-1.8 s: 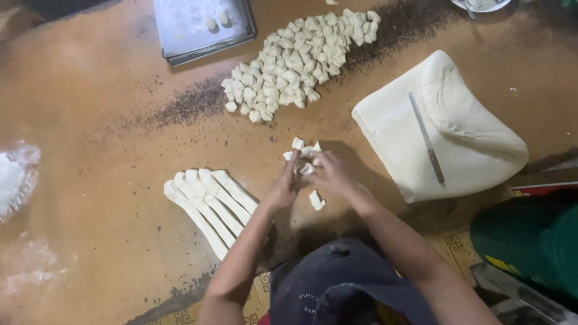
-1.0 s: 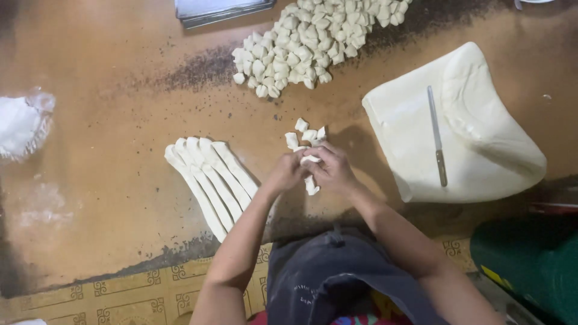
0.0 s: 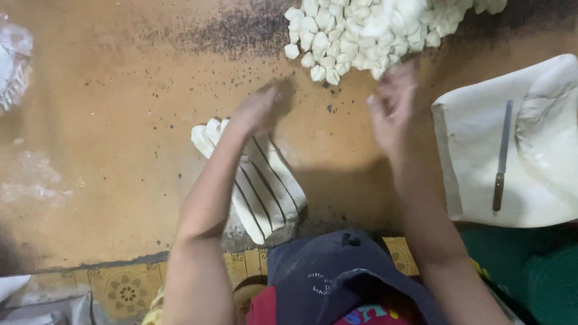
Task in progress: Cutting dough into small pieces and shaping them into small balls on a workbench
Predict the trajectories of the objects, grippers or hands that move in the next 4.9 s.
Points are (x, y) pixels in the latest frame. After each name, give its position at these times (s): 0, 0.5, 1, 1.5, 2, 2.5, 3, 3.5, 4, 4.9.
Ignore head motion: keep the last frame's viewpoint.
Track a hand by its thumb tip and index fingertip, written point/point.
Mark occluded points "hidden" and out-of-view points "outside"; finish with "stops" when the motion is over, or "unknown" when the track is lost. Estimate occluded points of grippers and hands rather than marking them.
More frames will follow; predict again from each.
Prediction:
long dough strip: (282, 172) (335, 183) (345, 172) (328, 207) (363, 185) (316, 194) (317, 193) (316, 187) (328, 178) (336, 172)
left hand: (271, 124)/(278, 100) (422, 180)/(401, 159) (326, 199)/(325, 182) (371, 219)/(382, 208) (374, 193)/(381, 179) (358, 213)/(369, 173) (357, 205)/(364, 167) (362, 207)/(369, 204) (348, 179)/(351, 180) (333, 200)/(345, 159)
right hand: (371, 93)/(399, 69) (397, 172)/(411, 152) (369, 160)/(384, 156) (366, 192)/(372, 204) (362, 195)/(363, 183) (345, 196)/(356, 160) (350, 186)/(370, 152) (361, 164)/(375, 165) (347, 174)/(357, 165) (336, 181)/(358, 154)

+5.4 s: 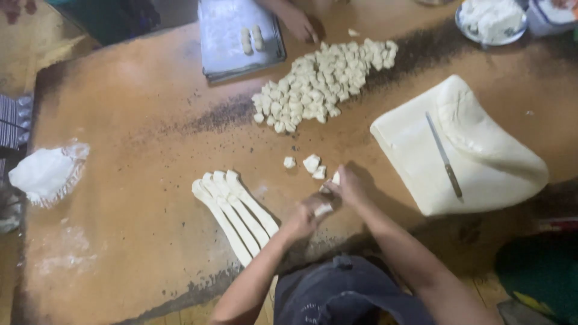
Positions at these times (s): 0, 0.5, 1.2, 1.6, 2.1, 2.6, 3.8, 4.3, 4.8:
long dough strip: (322, 209) (320, 192) (301, 166) (323, 203) (317, 182) (315, 188) hidden hidden hidden
handful of small dough pieces: (312, 166) (312, 166) (312, 166) (312, 166) (312, 166) (312, 166) (312, 166) (335, 48) hidden
left hand: (339, 205)/(334, 212) (323, 202)/(319, 206) (317, 179)/(312, 150) (335, 208)/(327, 217) (316, 193)/(320, 188) (313, 192)/(320, 165) (295, 201)/(286, 172) (309, 122)/(295, 99) (237, 205)/(231, 195)
right hand: (325, 183)/(337, 173) (315, 182)/(326, 186) (313, 191)/(318, 160) (321, 176)/(331, 181) (306, 186)/(314, 176) (312, 192)/(312, 182) (317, 225)/(332, 186) (334, 91)/(367, 62) (225, 181)/(233, 169)

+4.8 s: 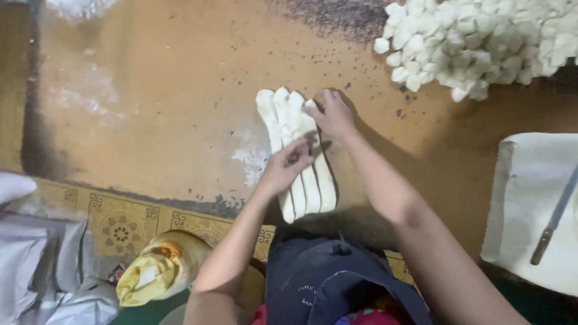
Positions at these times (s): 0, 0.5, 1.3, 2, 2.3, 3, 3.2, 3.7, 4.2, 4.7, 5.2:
long dough strip: (318, 153) (407, 177) (364, 206) (351, 184) (343, 186) (384, 186) (338, 174) (377, 164) (369, 173) (359, 158) (367, 186)
left hand: (315, 161)/(308, 140) (347, 191)/(348, 178) (415, 231)/(428, 207) (411, 220)/(402, 214) (383, 207)/(430, 186) (390, 193)/(424, 169) (394, 197)/(386, 202) (387, 182)/(403, 170) (374, 184)/(396, 151) (357, 187)/(382, 151) (390, 206)/(397, 203)
right hand: (303, 110)/(317, 98) (450, 185)/(464, 196) (423, 239)/(416, 246) (426, 198)/(421, 206) (409, 213)/(420, 210) (399, 206)/(405, 202) (399, 179)/(409, 177) (381, 186)/(391, 171) (381, 188)/(384, 181) (368, 177)/(387, 155) (388, 171)/(407, 158)

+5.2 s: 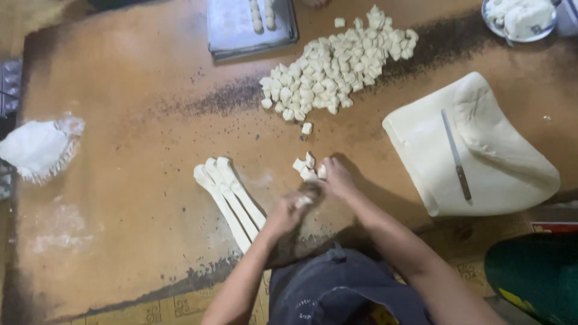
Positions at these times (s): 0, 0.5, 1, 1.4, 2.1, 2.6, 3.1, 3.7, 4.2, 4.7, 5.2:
long dough strip: (303, 201) (309, 189) (300, 180) (270, 169) (307, 175) (304, 182) (296, 179) (297, 178) (305, 176) hidden hidden
handful of small dough pieces: (306, 168) (306, 168) (306, 168) (306, 168) (306, 168) (306, 168) (306, 168) (306, 168) (306, 168) (298, 159) (286, 105)
left hand: (312, 202)/(317, 198) (316, 198)/(309, 206) (300, 186)/(303, 186) (288, 178)/(247, 147) (317, 185)/(319, 188) (301, 187)/(303, 157) (298, 200)/(299, 167) (306, 194)/(306, 165) (295, 196)/(292, 148) (307, 188)/(311, 178) (270, 140)/(255, 112)
right hand: (315, 183)/(322, 167) (305, 174)/(313, 174) (293, 186)/(296, 173) (289, 197)/(294, 161) (294, 180)/(298, 170) (305, 185)/(306, 178) (305, 187)/(311, 167) (305, 192)/(311, 166) (300, 184)/(297, 168) (319, 184)/(318, 154) (284, 126)/(303, 92)

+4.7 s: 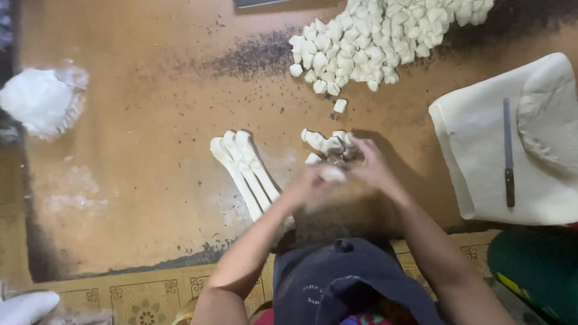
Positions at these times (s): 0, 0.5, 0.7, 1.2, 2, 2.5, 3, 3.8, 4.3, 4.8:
long dough strip: (263, 176) (263, 176) (263, 176) (259, 166) (380, 187) (305, 211) (337, 180) (339, 193) (341, 183) (325, 200)
handful of small dough pieces: (331, 149) (325, 83) (286, 25) hidden hidden hidden hidden hidden hidden hidden
left hand: (338, 185)/(345, 173) (299, 121)/(284, 86) (267, 119)/(284, 137) (275, 192)/(237, 160) (314, 210)/(321, 196) (356, 203)/(357, 199) (345, 178)/(339, 168) (344, 194)/(347, 184) (344, 189)/(345, 176) (334, 219)/(327, 166)
right hand: (347, 172)/(350, 139) (317, 105)/(347, 66) (253, 119)/(251, 106) (264, 174)/(269, 167) (420, 169)/(442, 169) (337, 217)/(342, 223) (340, 192)/(337, 174) (332, 195)/(335, 186) (330, 183)/(337, 179) (327, 198)/(323, 192)

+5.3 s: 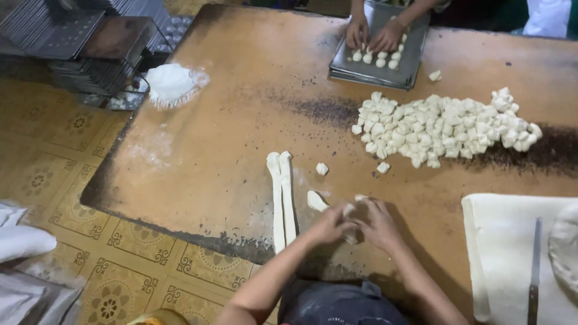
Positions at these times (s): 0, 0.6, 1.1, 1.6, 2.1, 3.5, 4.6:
long dough strip: (347, 214) (346, 211) (351, 219) (347, 202) (348, 209) (353, 201) (348, 202)
left hand: (353, 224)/(359, 208) (351, 223)/(350, 212) (356, 229)/(355, 231) (353, 210)/(363, 197) (347, 211)/(357, 181) (353, 215)/(356, 211) (352, 209)/(356, 181)
right hand: (357, 223)/(361, 199) (350, 217)/(363, 196) (357, 204)/(362, 203) (342, 206)/(343, 199) (348, 212)/(348, 207) (346, 205)/(352, 198) (346, 207)/(352, 203)

